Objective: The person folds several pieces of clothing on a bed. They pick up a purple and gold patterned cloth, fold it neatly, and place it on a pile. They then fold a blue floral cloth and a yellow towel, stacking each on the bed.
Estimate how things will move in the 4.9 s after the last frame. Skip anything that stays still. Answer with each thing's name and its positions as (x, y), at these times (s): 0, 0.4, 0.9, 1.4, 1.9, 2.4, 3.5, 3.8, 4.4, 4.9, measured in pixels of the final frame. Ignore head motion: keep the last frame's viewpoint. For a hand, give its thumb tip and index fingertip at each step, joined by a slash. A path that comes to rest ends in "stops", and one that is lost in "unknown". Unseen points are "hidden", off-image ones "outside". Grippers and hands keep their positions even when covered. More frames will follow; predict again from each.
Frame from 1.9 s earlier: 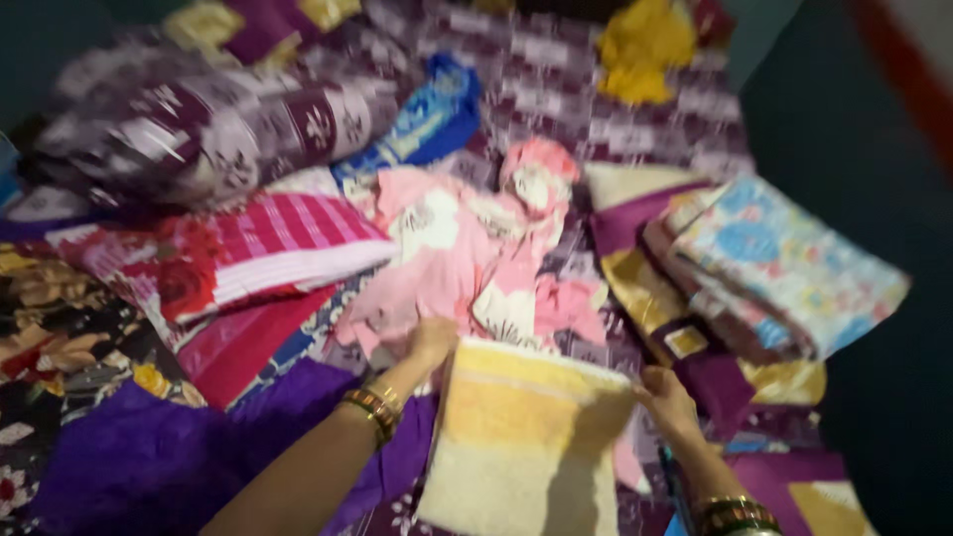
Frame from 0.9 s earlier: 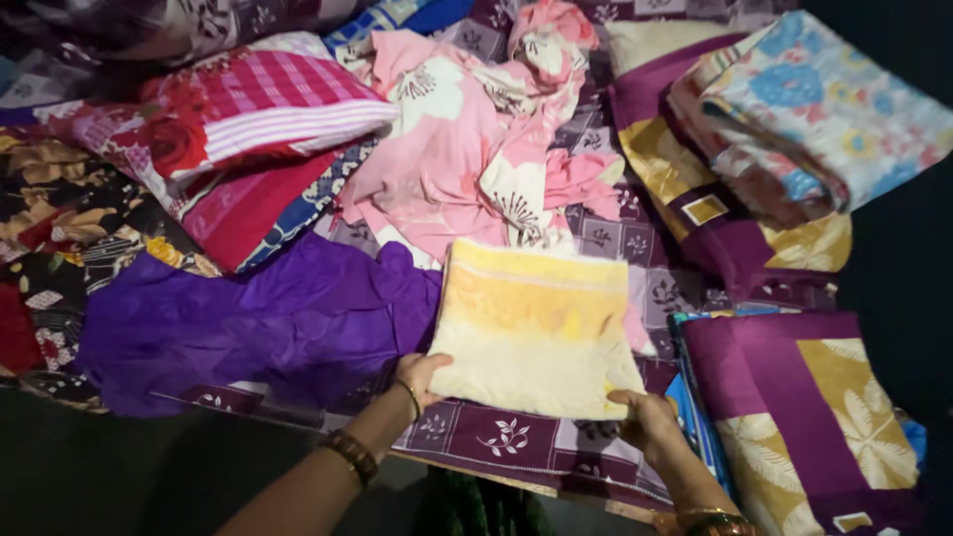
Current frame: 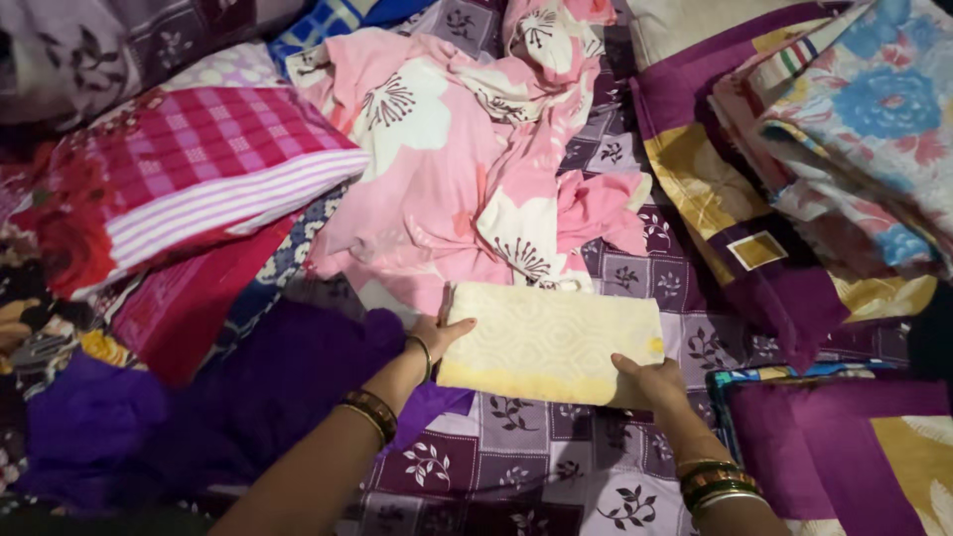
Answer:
yellow towel: (551, 345) (549, 359) (650, 276) (930, 129) (904, 158) (876, 155) (905, 164) stops
plain purple cloth: (223, 409) (223, 409) (223, 409) (223, 409) (223, 409) (223, 409) (223, 409) (223, 409) (235, 420) (236, 436)
left hand: (473, 326)/(460, 333) (482, 346)/(468, 343) (585, 217)/(595, 225) (881, 15)/(863, 17) (914, 39)/(914, 11) (940, 91)/(937, 59) (673, 119)/(646, 70) (434, 209)/(409, 185) (384, 390)/(362, 350) (334, 333)/(328, 325)
right hand: (617, 359)/(648, 367) (610, 378)/(635, 389) (810, 315)/(787, 300) outside outside outside outside (803, 218)/(830, 179) (533, 388)/(564, 324) (478, 449)/(504, 387)

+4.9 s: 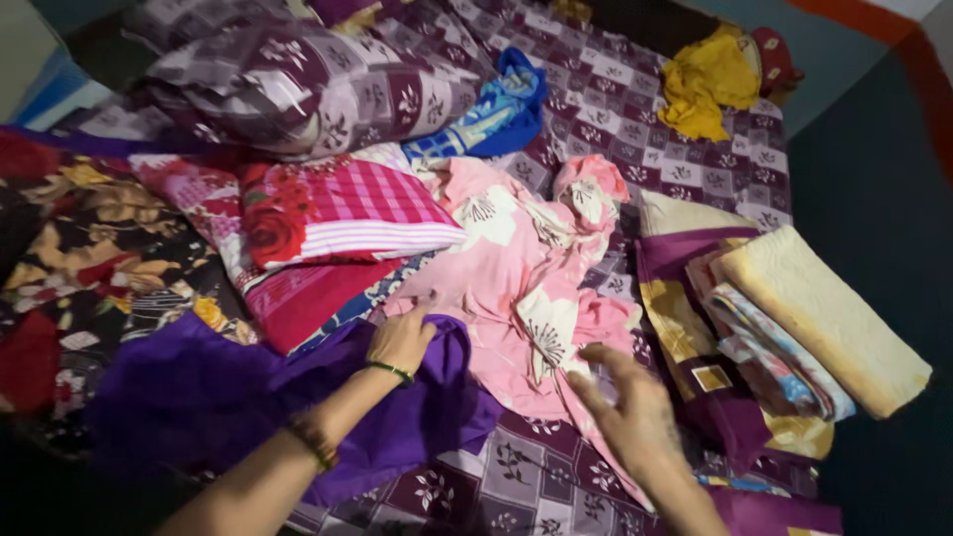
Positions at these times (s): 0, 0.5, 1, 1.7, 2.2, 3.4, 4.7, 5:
plain purple cloth: (298, 405) (263, 424) (14, 275) stops
dark cloth with red and gold flowers: (97, 283) (97, 283) (97, 283) (97, 283) (77, 257) outside (364, 217) (473, 217)
left hand: (429, 326)/(421, 322) (441, 373)/(419, 373) (349, 338)/(340, 317) (290, 240)/(289, 246) (164, 255)/(137, 232) (134, 192)/(152, 206) (269, 253)/(242, 195) (318, 162)/(324, 146)
right hand: (572, 378)/(585, 353) (462, 432)/(476, 378) (398, 345)/(407, 309) (334, 256)/(352, 242) (289, 249)/(306, 237) (215, 178)/(219, 165) (455, 266)/(454, 276) (507, 276)/(506, 283)

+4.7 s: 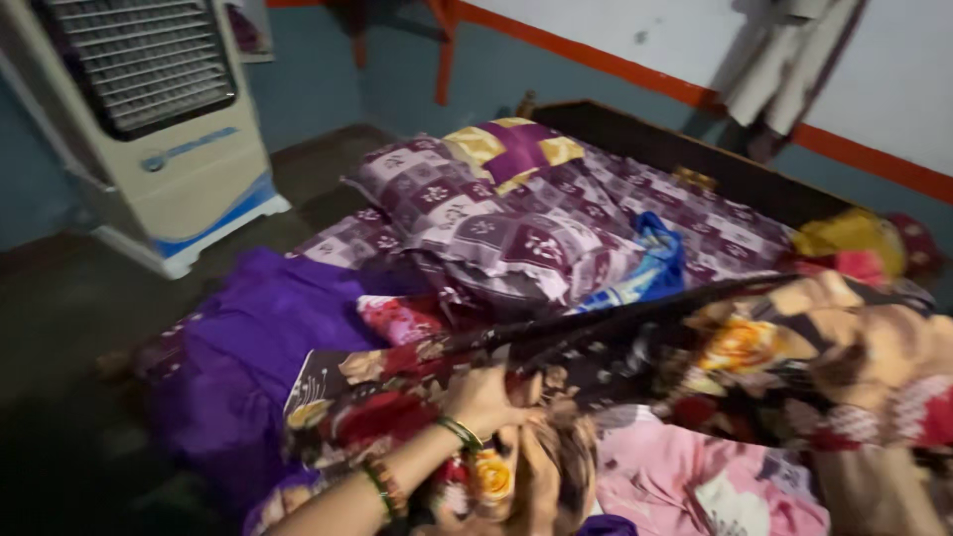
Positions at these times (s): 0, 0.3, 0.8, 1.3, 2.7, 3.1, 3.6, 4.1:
dark cloth with red and gold flowers: (596, 380) (731, 406) (809, 530) outside (808, 523) outside outside (905, 522)
left hand: (538, 412)/(512, 352) (607, 344)/(612, 330) (852, 404)/(847, 386) (940, 494)/(940, 479) (612, 239)/(617, 237) (804, 427)/(820, 411) outside (857, 269)/(855, 277)
right hand: (677, 442)/(670, 450) (738, 464)/(730, 469) outside (865, 510)/(838, 476) outside outside outside outside

